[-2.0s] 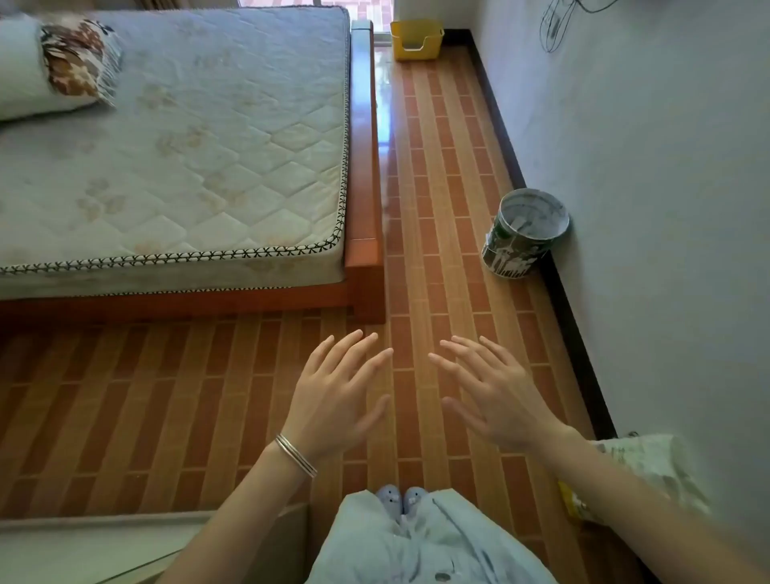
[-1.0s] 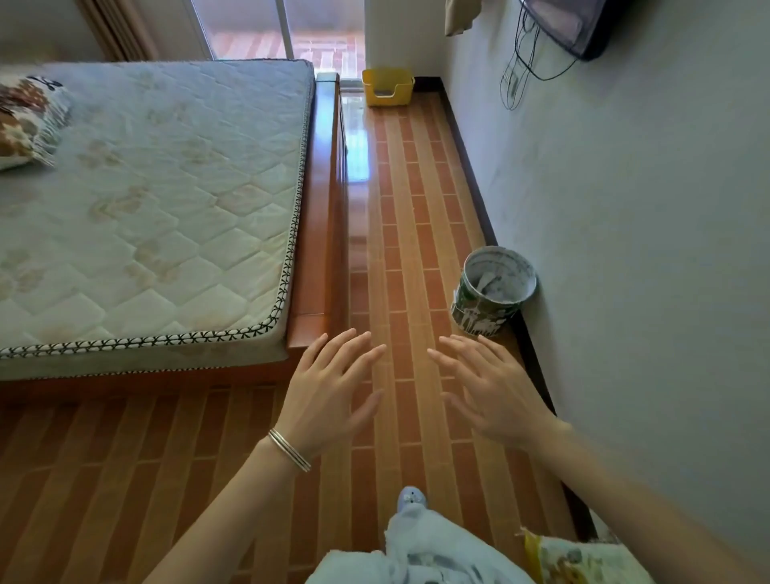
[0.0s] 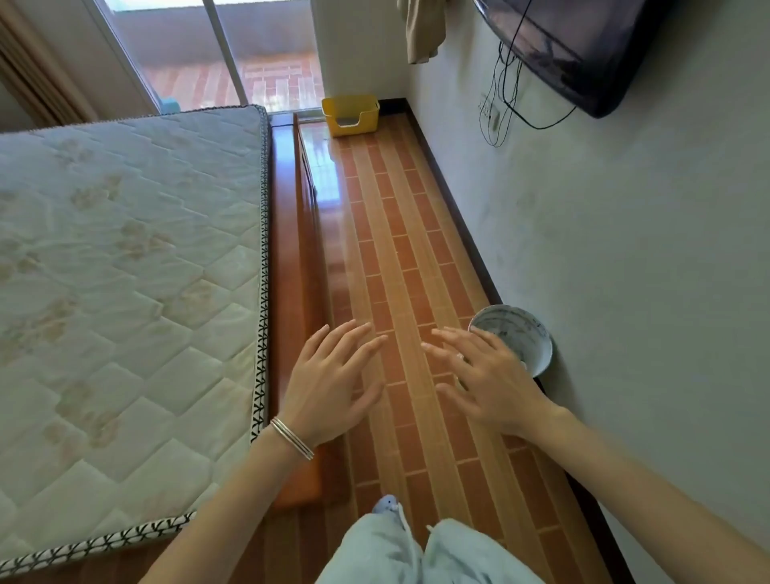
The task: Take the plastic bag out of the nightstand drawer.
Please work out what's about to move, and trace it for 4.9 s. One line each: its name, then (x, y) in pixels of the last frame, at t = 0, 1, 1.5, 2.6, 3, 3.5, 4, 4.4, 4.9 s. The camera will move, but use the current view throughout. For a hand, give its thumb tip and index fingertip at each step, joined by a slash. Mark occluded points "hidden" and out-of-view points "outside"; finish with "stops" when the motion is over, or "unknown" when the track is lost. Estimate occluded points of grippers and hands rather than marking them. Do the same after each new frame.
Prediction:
left hand: (382, 376)/(384, 338) (426, 188)/(419, 177) (403, 153)/(398, 146) (359, 63)/(356, 54) (357, 27)/(354, 25) (333, 10)/(331, 8) outside outside outside
right hand: (437, 381)/(427, 344) (461, 188)/(450, 168) (432, 161)/(422, 143) (377, 65)/(370, 52) (377, 40)/(370, 27) (356, 19)/(349, 7) (338, 9)/outside (332, 1)/outside outside

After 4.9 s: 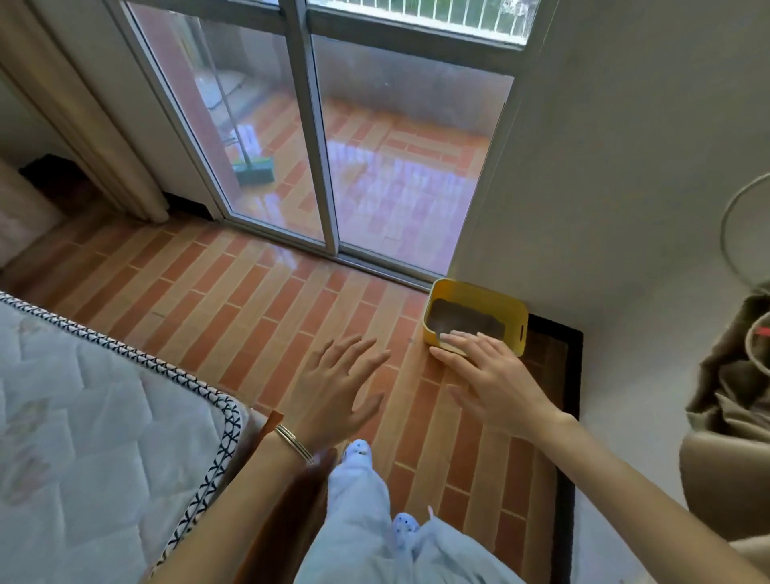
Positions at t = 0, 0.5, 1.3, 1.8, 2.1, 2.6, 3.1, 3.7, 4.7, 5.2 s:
left hand: (382, 392)/(386, 356) (320, 266)/(323, 243) (229, 167)/(224, 152) (160, 138)/(152, 126) (87, 127)/(79, 114) outside outside outside outside outside
right hand: (447, 388)/(435, 349) (362, 262)/(350, 238) (261, 153)/(242, 138) (184, 122)/(164, 114) (117, 111)/(95, 100) (37, 104)/(14, 96) outside outside outside outside

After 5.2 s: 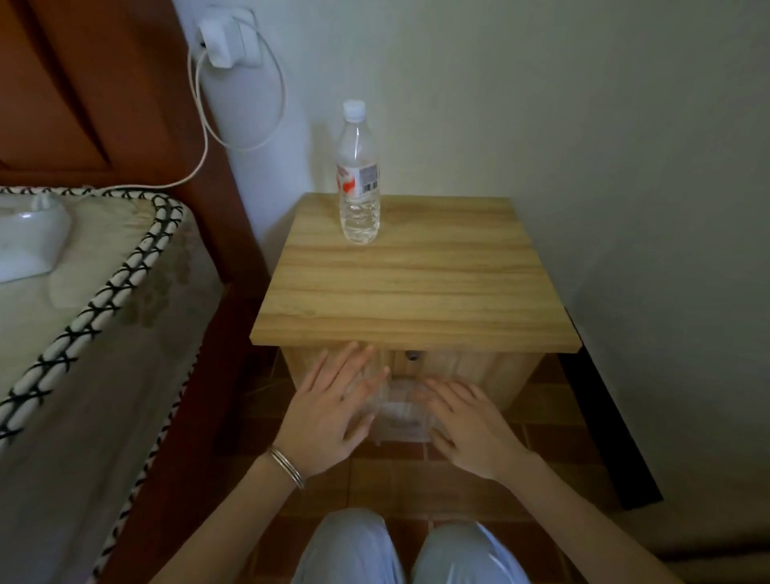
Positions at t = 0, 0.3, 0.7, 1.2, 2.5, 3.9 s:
wooden nightstand top drawer: (411, 374) (411, 374) (411, 374) (419, 441) (414, 446) (414, 446)
clear plastic bag: hidden hidden hidden (417, 404) (408, 406) (451, 550)
left hand: (374, 421)/(385, 368) (363, 390)/(360, 327) (362, 399)/(358, 326) (366, 408)/(359, 321) (358, 398)/(349, 333) (360, 536)/(367, 492)
right hand: (429, 430)/(416, 394) (409, 421)/(400, 384) (396, 433)/(396, 389) (399, 507)/(397, 462) (408, 427)/(390, 388) (465, 545)/(450, 513)

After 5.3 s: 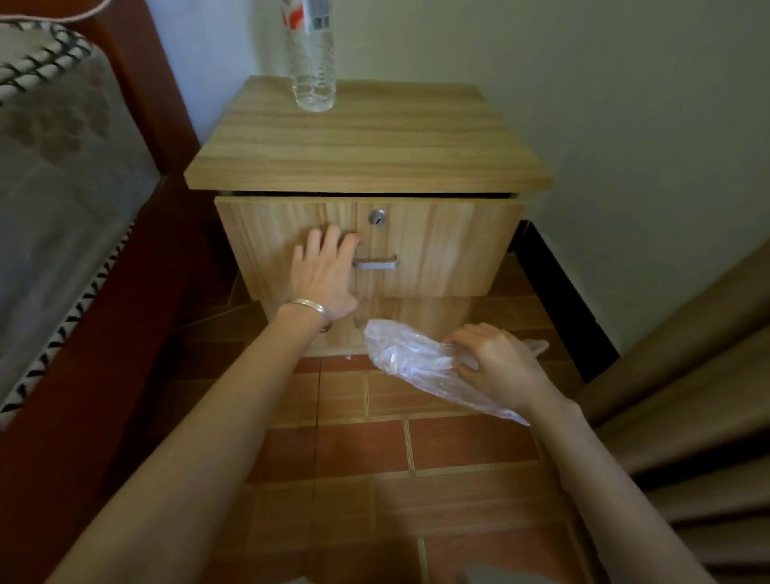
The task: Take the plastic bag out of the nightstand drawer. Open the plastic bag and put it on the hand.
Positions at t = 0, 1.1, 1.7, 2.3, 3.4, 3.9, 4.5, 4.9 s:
wooden nightstand top drawer: (373, 247) (383, 108) (383, 108) (383, 108) hidden hidden hidden hidden
clear plastic bag: (439, 367) (543, 109) hidden hidden hidden hidden hidden hidden
left hand: (348, 296)/(356, 244) (292, 69)/outside unknown
right hand: (460, 358)/(445, 342) (567, 67)/(528, 76) unknown

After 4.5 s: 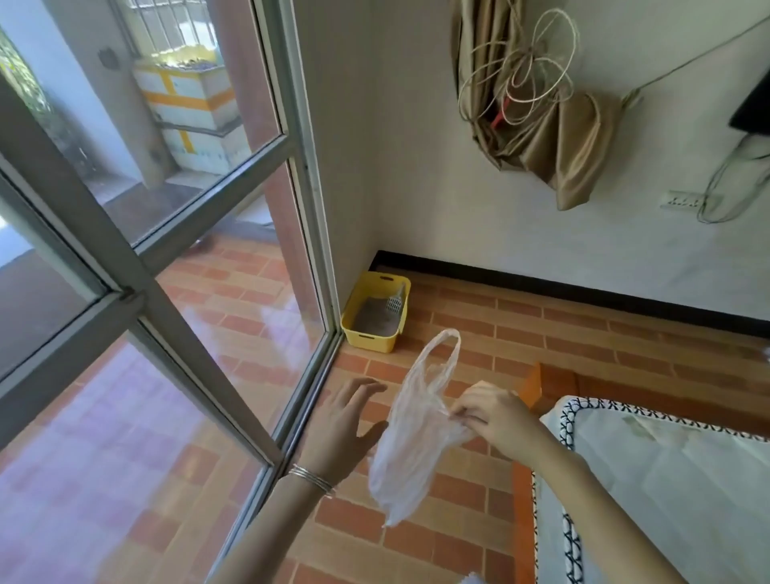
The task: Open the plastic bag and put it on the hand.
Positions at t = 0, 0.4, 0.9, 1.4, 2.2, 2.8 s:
clear plastic bag: (413, 440) (454, 374) (509, 300) (482, 230) (432, 188) (455, 227)
left hand: (387, 422)/(384, 386) (458, 355)/(462, 313) (485, 274)/(477, 269) (458, 212)/(444, 216) (402, 188)/(403, 189) (432, 242)/(426, 248)
right hand: (456, 418)/(447, 416) (487, 346)/(479, 346) (520, 259)/(512, 262) (483, 198)/(489, 204) (430, 171)/(431, 174) (438, 214)/(437, 217)

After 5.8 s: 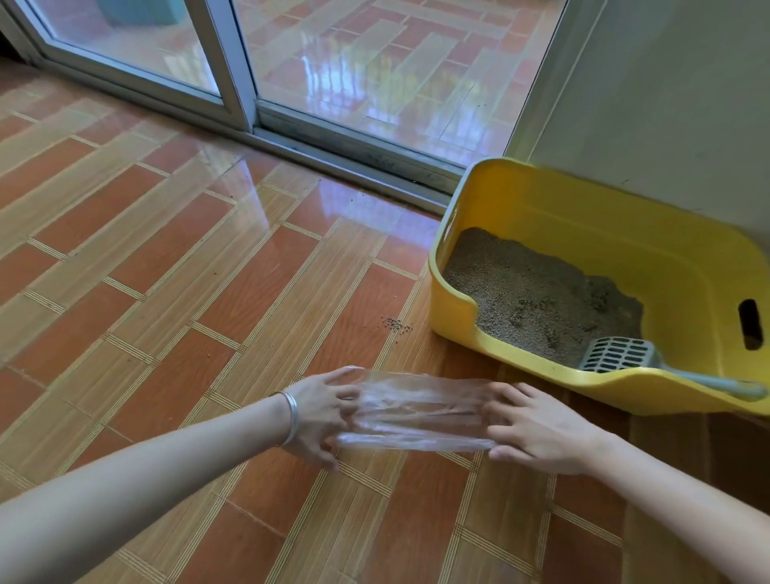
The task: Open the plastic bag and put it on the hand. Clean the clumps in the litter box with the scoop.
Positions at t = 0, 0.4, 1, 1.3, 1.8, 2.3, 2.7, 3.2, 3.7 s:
clear plastic bag: hidden (419, 419) (420, 401) (418, 396) (426, 415) (426, 409) stops

